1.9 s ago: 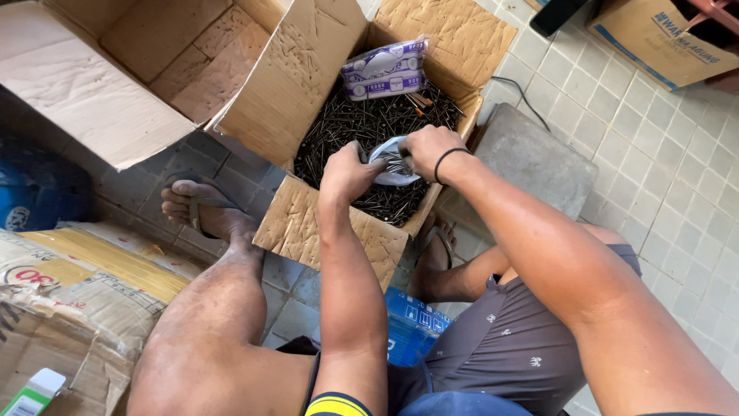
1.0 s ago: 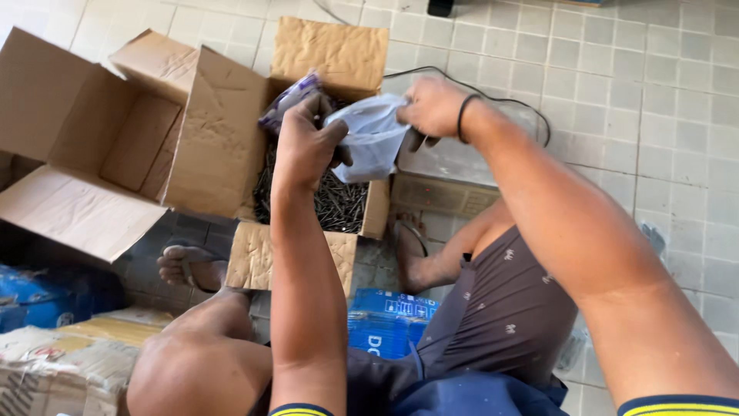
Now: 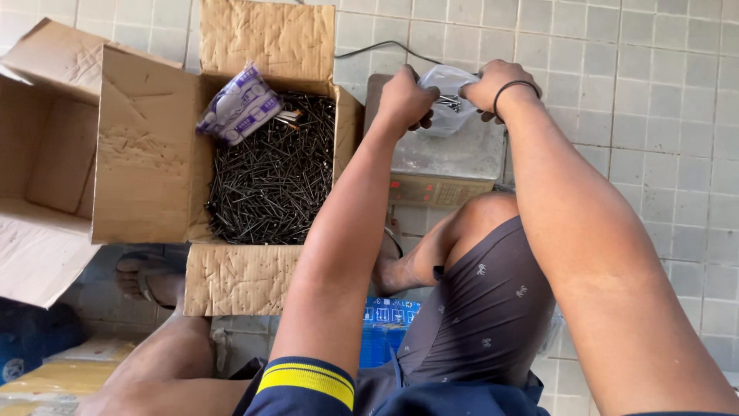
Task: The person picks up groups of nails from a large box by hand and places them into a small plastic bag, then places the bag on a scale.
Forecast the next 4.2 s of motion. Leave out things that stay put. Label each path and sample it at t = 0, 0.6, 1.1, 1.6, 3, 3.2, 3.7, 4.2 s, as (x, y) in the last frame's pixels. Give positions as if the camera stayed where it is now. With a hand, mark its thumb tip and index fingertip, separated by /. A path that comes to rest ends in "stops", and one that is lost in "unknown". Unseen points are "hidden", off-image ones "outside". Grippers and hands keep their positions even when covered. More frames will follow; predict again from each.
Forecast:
left hand: (435, 98)/(425, 96) (442, 91)/(408, 92) (297, 143)/(271, 144) (180, 224)/(179, 223) (213, 189)/(214, 185) (212, 187)/(213, 184) (223, 183)/(222, 182) (225, 173)/(248, 187)
right hand: (463, 98)/(477, 104) (443, 104)/(464, 46) (307, 146)/(302, 113) (252, 205)/(248, 182) (262, 198)/(279, 180) (266, 203)/(278, 193) (279, 180)/(275, 170) (254, 158)/(256, 146)

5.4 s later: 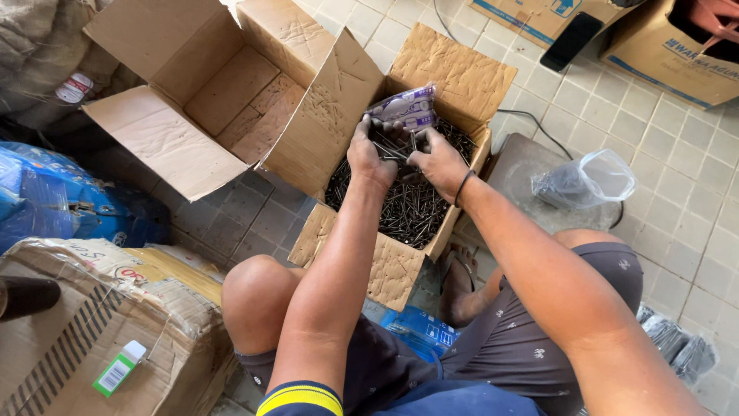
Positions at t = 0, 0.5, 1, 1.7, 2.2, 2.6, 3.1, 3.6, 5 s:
handful of dark nails: (393, 147) (398, 160) (402, 151) (422, 129) (464, 134) (487, 154) (491, 152) (471, 145) (483, 166)
left hand: (366, 111)/(381, 120) (379, 107)/(388, 120) (398, 105)/(408, 108) (380, 118)/(420, 115) (451, 114)/(467, 112) (463, 130)/(489, 140) (482, 130)/(495, 132) (471, 129)/(471, 127) (481, 150)/(488, 154)
right hand: (402, 164)/(404, 144) (381, 192)/(385, 176) (385, 180)/(379, 169) (417, 145)/(421, 131) (466, 144)/(474, 135) (495, 150)/(495, 145) (479, 139)/(486, 132) (469, 147)/(476, 136) (592, 181)/(599, 183)

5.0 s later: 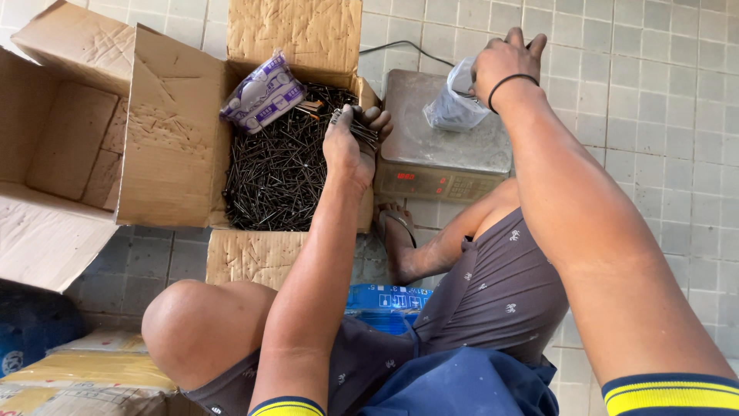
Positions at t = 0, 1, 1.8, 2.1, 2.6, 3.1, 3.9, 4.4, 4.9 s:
handful of dark nails: (358, 127) (377, 116) (390, 124) (388, 124) (386, 125) (381, 110) (392, 124) (390, 125) (382, 108)
left hand: (349, 111)/(357, 112) (342, 95)/(380, 87) (358, 104)/(393, 112) (359, 104)/(391, 112) (357, 101)/(390, 109) (350, 97)/(387, 91) (358, 101)/(395, 110) (355, 102)/(393, 108) (352, 92)/(386, 103)
right hand: (472, 97)/(481, 96) (385, 112)/(386, 113) (467, 104)/(472, 97) (471, 100)/(467, 102) (458, 67)/(465, 68) (392, 119)/(396, 116) (486, 95)/(493, 93) (479, 91)/(473, 85) (387, 129)/(399, 113)

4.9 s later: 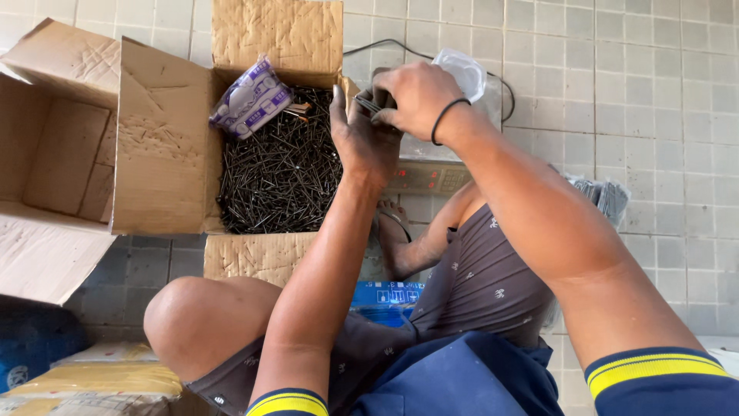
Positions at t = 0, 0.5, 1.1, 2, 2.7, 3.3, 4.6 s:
handful of dark nails: (369, 106) (378, 110) (389, 125) hidden hidden hidden hidden
left hand: (339, 92)/(373, 101) (348, 99)/(386, 95) (356, 101)/(391, 111) (341, 88)/(379, 78) (352, 97)/(388, 91) (284, 96)/(320, 80) (204, 138)/(232, 129)
right hand: (376, 127)/(388, 110) (399, 125)/(397, 116) (457, 90)/(460, 81) (377, 120)/(386, 103) (467, 84)/(471, 79) (379, 88)/(387, 76) (295, 186)/(301, 179)

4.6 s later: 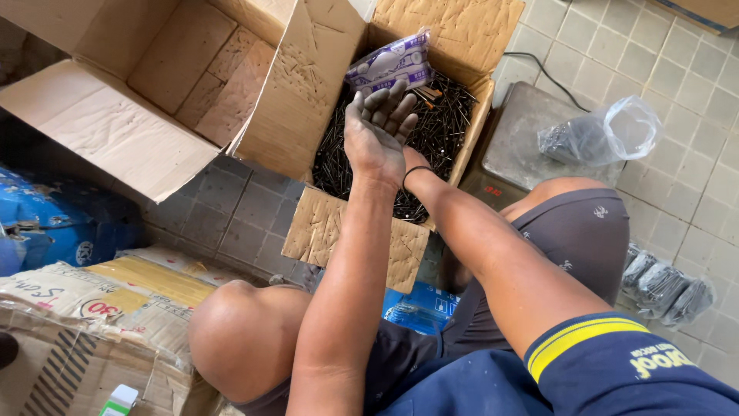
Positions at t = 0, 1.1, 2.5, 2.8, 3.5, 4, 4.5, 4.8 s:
small bunch of dark nails: hidden (434, 145) (538, 151) (534, 148) (527, 135) (546, 142) (531, 137) (528, 134)
left hand: (360, 94)/(388, 95) (429, 111)/(462, 124) (547, 125)/(544, 149) (542, 124)/(543, 144) (521, 121)/(530, 149) (544, 116)/(552, 158) (527, 115)/(540, 150) (523, 119)/(538, 146)
right hand: (393, 167)/(396, 161) (425, 151)/(418, 136) (632, 138)/(631, 134) (613, 132)/(615, 133) (527, 130)/(529, 118) (555, 136)/(572, 134) (635, 121)/(666, 120) (612, 114)/(643, 111)

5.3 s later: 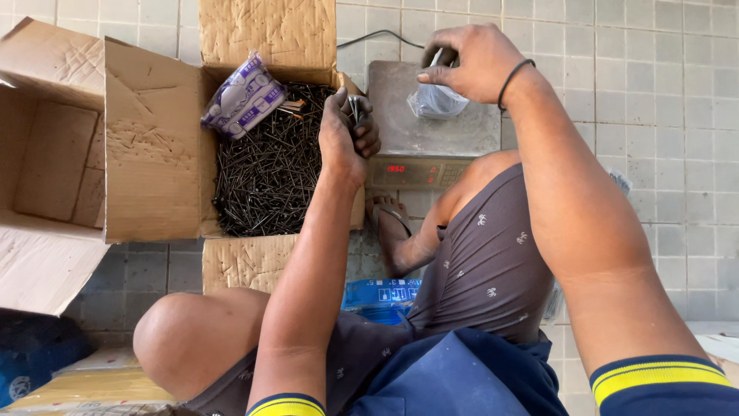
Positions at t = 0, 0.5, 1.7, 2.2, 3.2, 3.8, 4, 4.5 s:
small clear plastic bag of nails: (436, 98) (436, 98) (291, 167) (280, 187) (278, 191) (271, 186) (258, 192) (262, 186)
left hand: (344, 92)/(368, 114) (315, 143)/(298, 146) (264, 146)/(271, 159) (278, 205)/(272, 207) (275, 194)/(282, 194) (268, 186)/(272, 184) (251, 184)/(259, 190) (247, 187)/(256, 193)
right hand: (420, 86)/(426, 72) (452, 84)/(497, 49) (331, 142)/(337, 139) (291, 169)/(306, 156) (313, 191)/(314, 188) (297, 188)/(302, 179) (290, 183)/(287, 181) (280, 221)/(276, 177)

